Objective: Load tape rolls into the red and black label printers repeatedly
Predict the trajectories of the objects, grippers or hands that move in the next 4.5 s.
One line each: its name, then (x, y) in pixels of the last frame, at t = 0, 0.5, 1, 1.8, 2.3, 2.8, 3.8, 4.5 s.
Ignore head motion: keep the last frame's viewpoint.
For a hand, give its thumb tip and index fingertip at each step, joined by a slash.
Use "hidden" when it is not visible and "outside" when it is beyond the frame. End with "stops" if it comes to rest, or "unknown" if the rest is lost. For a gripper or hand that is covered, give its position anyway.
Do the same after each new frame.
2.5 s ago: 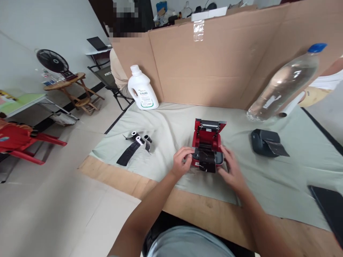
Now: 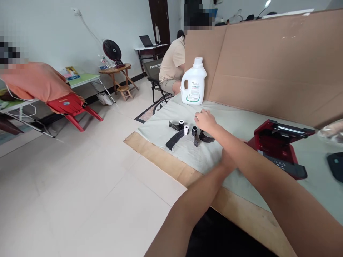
red label printer: hidden (277, 152) (284, 155) (287, 150) (284, 152) (291, 153) (282, 158) (276, 158)
matte black tape roll with white side: (185, 131) (185, 132) (251, 143) (280, 155) (276, 155) (287, 159) hidden hidden
right hand: (195, 120)/(195, 120) (184, 130)/(186, 130) (261, 146)/(257, 139) (288, 153)/(273, 149) (283, 152)/(270, 151) (324, 137)/(309, 130) (291, 157)/(289, 147) (292, 157)/(285, 143)

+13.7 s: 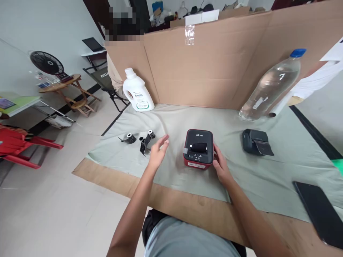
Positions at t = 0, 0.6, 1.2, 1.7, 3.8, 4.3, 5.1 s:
red label printer: (199, 148) (198, 152) (198, 154) (199, 151) (145, 116) stops
black label printer: (256, 141) (256, 141) (256, 141) (256, 141) (256, 141) (256, 141) (215, 141)
left hand: (171, 142)/(171, 137) (187, 154)/(187, 144) (187, 159)/(185, 145) (187, 156)/(186, 144) (135, 117)/(138, 115) (127, 118)/(126, 113) (188, 149)/(192, 142)
right hand: (212, 161)/(213, 144) (199, 166)/(211, 144) stops

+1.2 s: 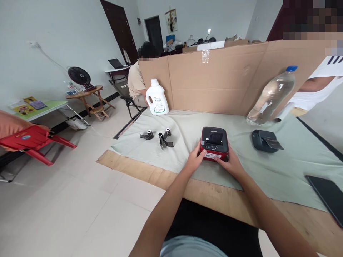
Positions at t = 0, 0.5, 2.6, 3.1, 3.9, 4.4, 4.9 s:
red label printer: (215, 144) (216, 143) (163, 117) stops
black label printer: (265, 141) (265, 141) (265, 141) (265, 141) (227, 138) (213, 150) (213, 152)
left hand: (205, 150)/(201, 140) (204, 147)/(203, 138) (155, 117)/(157, 116) (151, 115)/(150, 112) (203, 145)/(206, 138) (199, 152)/(207, 144) (201, 153)/(208, 145)

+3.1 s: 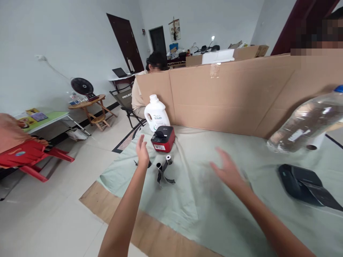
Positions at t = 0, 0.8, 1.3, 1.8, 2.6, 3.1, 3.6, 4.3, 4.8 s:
black label printer: (301, 184) (247, 178) (228, 197) (228, 199) (228, 198) (230, 200) (229, 194) (231, 192) (231, 188)
black tape roll with long tail: hidden hidden hidden hidden hidden hidden (230, 190) (232, 179) (155, 169)
left hand: (147, 142)/(146, 136) (214, 185)/(218, 175) (209, 197)/(220, 185) (212, 199)/(220, 188) (209, 198)/(218, 188) (215, 195)/(221, 188) (220, 198)/(219, 186) (222, 199)/(220, 187) (222, 200)/(217, 185)
right hand: (211, 161)/(215, 148) (242, 184)/(263, 175) (219, 203)/(244, 193) (237, 200)/(241, 183) (242, 203)/(243, 185) (255, 204)/(248, 192) (249, 196)/(242, 182) (237, 184)/(234, 178) (153, 168)/(155, 166)

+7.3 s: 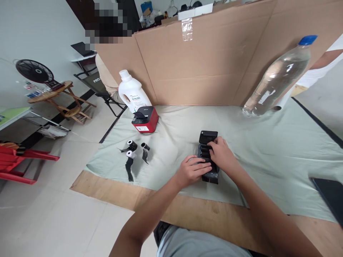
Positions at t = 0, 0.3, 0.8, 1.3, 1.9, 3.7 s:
black label printer: (208, 157) (208, 155) (207, 163) (209, 165) (209, 167) (265, 147)
left hand: (203, 170)/(212, 169) (205, 171)/(213, 171) (207, 181)/(211, 182) (208, 180)/(211, 180) (209, 183)/(215, 184) (138, 116)/(140, 118)
right hand: (212, 149)/(208, 146) (213, 139)/(212, 131) (215, 156)/(214, 157) (208, 154)/(210, 147) (198, 158)/(209, 143) (147, 127)/(155, 114)

